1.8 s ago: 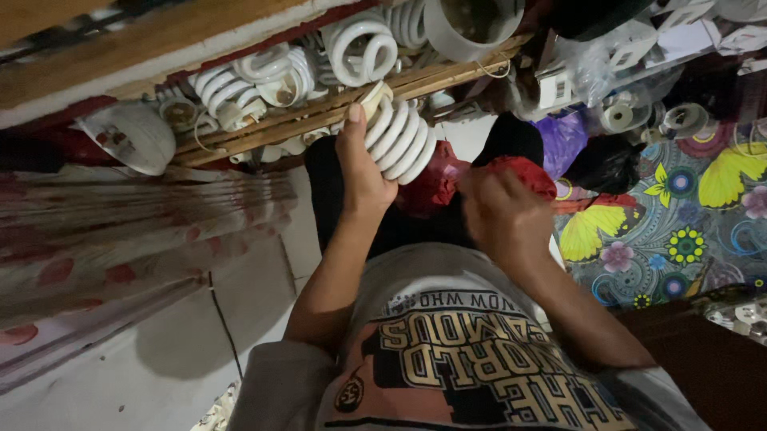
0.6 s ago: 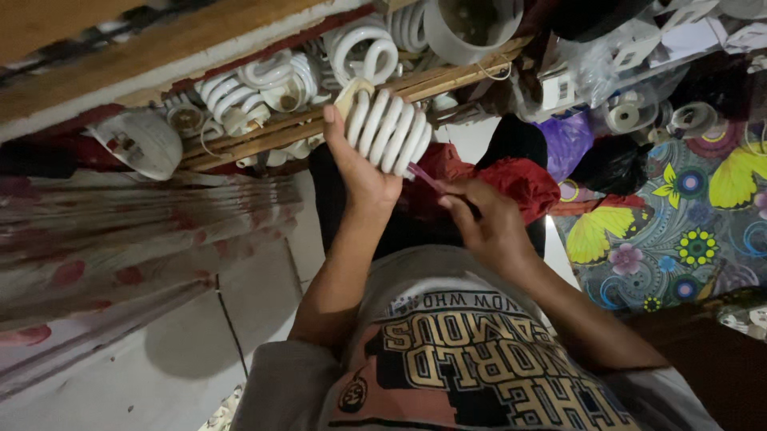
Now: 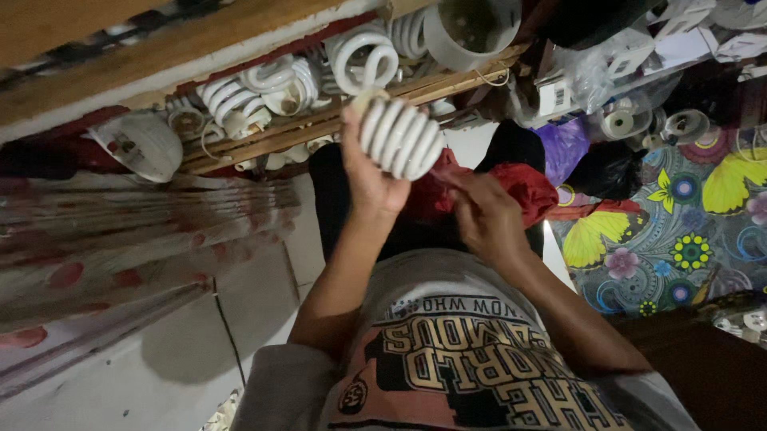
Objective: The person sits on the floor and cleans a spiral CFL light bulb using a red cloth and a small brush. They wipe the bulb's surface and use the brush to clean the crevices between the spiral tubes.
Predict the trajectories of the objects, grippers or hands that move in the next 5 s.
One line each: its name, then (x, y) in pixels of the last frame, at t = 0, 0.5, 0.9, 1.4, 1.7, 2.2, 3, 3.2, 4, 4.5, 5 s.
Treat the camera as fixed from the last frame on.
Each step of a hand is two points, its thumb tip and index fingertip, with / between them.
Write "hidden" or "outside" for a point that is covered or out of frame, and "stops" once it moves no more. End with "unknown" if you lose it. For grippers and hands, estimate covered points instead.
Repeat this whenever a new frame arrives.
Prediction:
white spiral CFL bulb: (397, 134) (408, 142) (415, 139) (407, 154) (401, 151) (410, 154) (406, 152) (412, 149) (409, 148) (403, 139) (396, 139)
small pink brush: (445, 178) (456, 156) (439, 190) (441, 185) hidden hidden (422, 191) (422, 191) (420, 193) (430, 180) (420, 188)
left hand: (341, 104)/(384, 97) (365, 95)/(396, 111) (376, 112)/(406, 119) (376, 140)/(399, 122) (367, 143)/(394, 124) (379, 146)/(402, 133) (382, 139)/(400, 127) (385, 140)/(402, 123) (377, 133)/(402, 118) (374, 124)/(395, 107) (362, 124)/(385, 111)
right hand: (446, 191)/(444, 182) (447, 173)/(450, 160) (439, 191)/(438, 179) (441, 190)/(439, 179) (433, 192)/(432, 184) (440, 190)/(440, 182) (434, 197)/(432, 201) (434, 194)/(436, 201) (428, 196)/(425, 204) (439, 193)/(438, 192) (434, 205)/(431, 197)

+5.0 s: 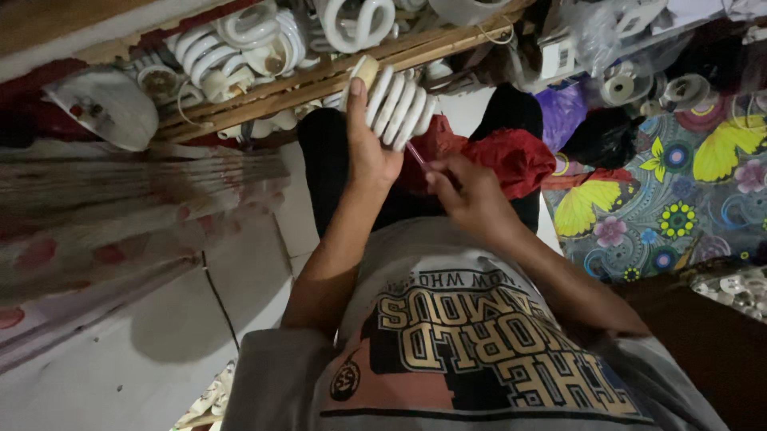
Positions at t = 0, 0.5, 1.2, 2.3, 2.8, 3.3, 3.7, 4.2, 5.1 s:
white spiral CFL bulb: (393, 104) (403, 104) (398, 105) (394, 99) (387, 102) (384, 97) (385, 98) (384, 95) (384, 90)
small pink brush: (418, 158) (428, 145) (424, 148) (434, 137) (421, 146) (423, 139) (434, 129) (441, 119) (438, 121)
left hand: (356, 87)/(381, 72) (366, 78)/(389, 70) (374, 71)/(383, 72) (378, 72)/(374, 69) (363, 66)/(385, 68) (350, 63)/(376, 64) stops
right hand: (433, 176)/(430, 168) (436, 162)/(432, 147) (434, 162)/(439, 154) (459, 158)/(458, 155) (444, 165)/(446, 156) (442, 159)/(451, 154) (454, 150)/(458, 145) (467, 150)/(467, 138) (460, 153)/(458, 139)

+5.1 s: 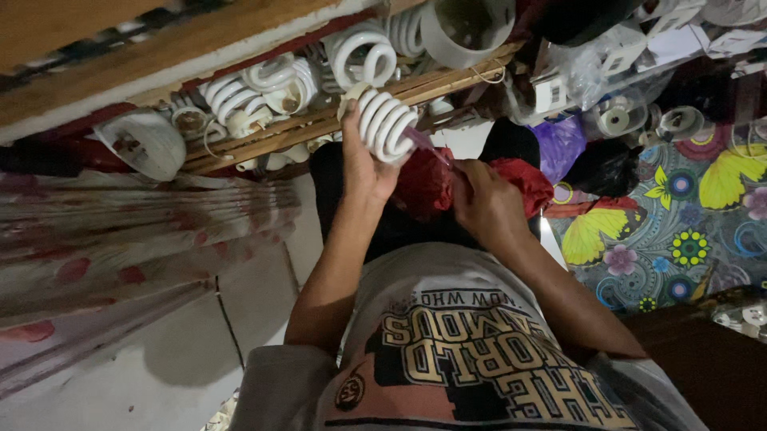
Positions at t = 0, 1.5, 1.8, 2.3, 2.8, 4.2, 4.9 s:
white spiral CFL bulb: (383, 123) (388, 119) (396, 121) (401, 118) stops
small pink brush: (433, 150) (437, 147) (434, 151) (442, 134) hidden (430, 161) (424, 170)
left hand: (356, 103)/(376, 110) (355, 88)/(384, 97) (366, 89)/(392, 106) (376, 92)/(392, 98) (385, 100)/(402, 104) (373, 109)/(397, 106) (375, 98)/(397, 94)
right hand: (454, 178)/(452, 166) (454, 166)/(456, 160) (441, 161)/(440, 155) (451, 153)/(451, 157) (437, 163)/(433, 158) (439, 172)/(434, 163) (434, 183)/(433, 179)

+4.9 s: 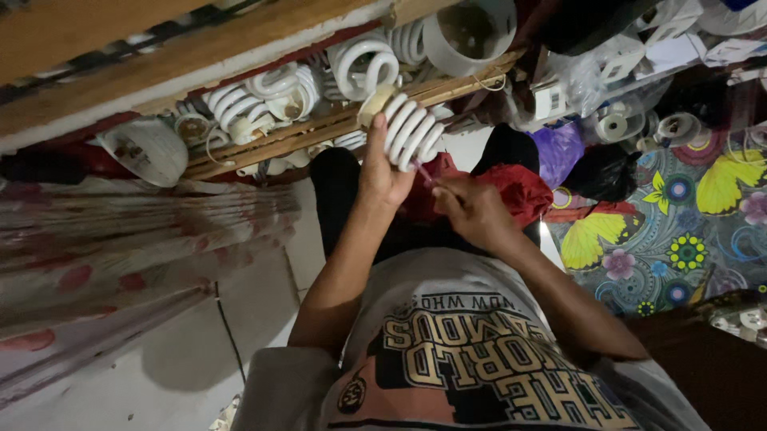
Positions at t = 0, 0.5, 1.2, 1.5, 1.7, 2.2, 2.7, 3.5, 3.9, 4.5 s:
white spiral CFL bulb: (406, 128) (411, 125) (388, 129) (406, 136) (407, 141) (418, 143) (416, 142) (410, 145) (418, 136) (420, 135)
small pink brush: (425, 176) (437, 162) (428, 169) (435, 171) (445, 153) hidden hidden (436, 180) (450, 167) hidden
left hand: (378, 105)/(399, 102) (386, 106)/(401, 107) (367, 106)/(379, 109) (384, 105)/(401, 109) (391, 113)/(404, 120) (402, 113)/(418, 115) (395, 111)/(412, 115) (390, 115)/(414, 115) (413, 124)/(410, 110) (408, 126)/(407, 112)
right hand: (435, 188)/(434, 185) (454, 178)/(449, 165) (449, 194)/(446, 183) (445, 181)/(436, 171) (454, 177)/(448, 165) (439, 184)/(435, 180) (441, 178)/(448, 184) (444, 191)/(446, 198) (453, 172)/(449, 167) (453, 176)/(449, 174)

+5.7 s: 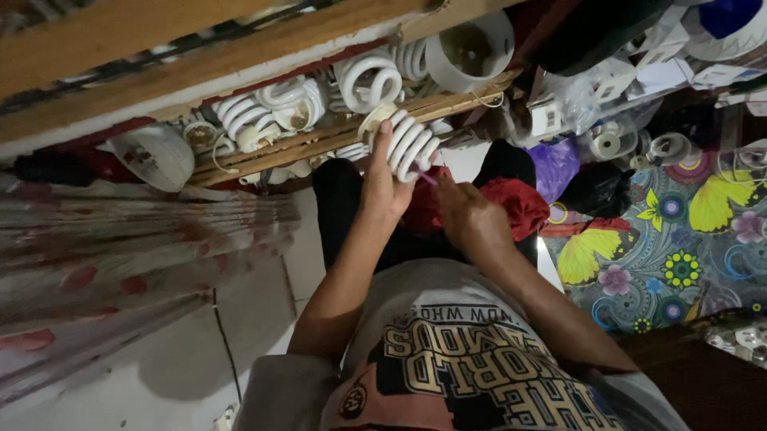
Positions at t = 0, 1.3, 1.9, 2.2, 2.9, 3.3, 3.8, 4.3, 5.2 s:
white spiral CFL bulb: (405, 142) (408, 143) (417, 143) (418, 147) (422, 150) (414, 170) (412, 167) (424, 165) (426, 174)
small pink brush: (427, 177) (441, 175) (452, 168) hidden hidden hidden (428, 204) hidden hidden
left hand: (388, 122)/(403, 125) (389, 110)/(405, 118) (402, 121)/(408, 115) (409, 129)/(413, 122) (408, 126)/(417, 124) (398, 143)/(413, 142) (399, 144)/(405, 140) (412, 141)/(418, 142) (405, 140)/(417, 150)
right hand: (441, 196)/(441, 184) (448, 193)/(444, 183) (459, 179)/(453, 170) (456, 179)/(452, 175) (439, 194)/(437, 191) (437, 203)/(433, 200) (438, 203)/(435, 205) (453, 194)/(452, 188) (447, 207)/(449, 206)

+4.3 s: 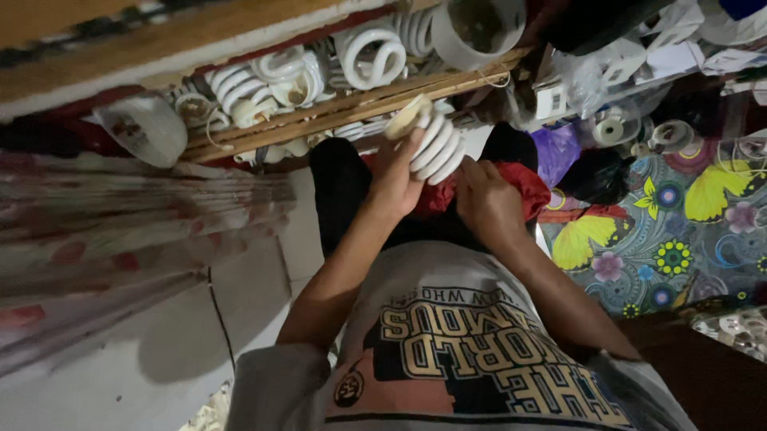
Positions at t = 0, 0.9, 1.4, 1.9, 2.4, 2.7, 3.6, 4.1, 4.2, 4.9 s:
white spiral CFL bulb: (431, 142) (432, 152) (429, 144) (423, 128) (439, 138) (442, 143) (413, 134) (434, 151) (432, 150) (422, 148)
small pink brush: hidden hidden (438, 191) (449, 180) (445, 187) (446, 183) (450, 167) hidden hidden hidden
left hand: (420, 117)/(425, 118) (412, 114)/(424, 126) (399, 105)/(424, 113) (393, 98)/(420, 100) (414, 102)/(432, 106) (421, 111)/(431, 110) (391, 97)/(402, 107) (411, 108)/(431, 123) (413, 110)/(426, 124) (397, 112)/(421, 117)
right hand: (458, 175)/(457, 169) (451, 188)/(453, 186) (443, 199)/(440, 212) (457, 190)/(453, 178) (449, 191)/(447, 207) (451, 189)/(453, 196) (467, 186)/(465, 176) (450, 185)/(455, 198) (457, 181)/(459, 188) (451, 185)/(452, 178)

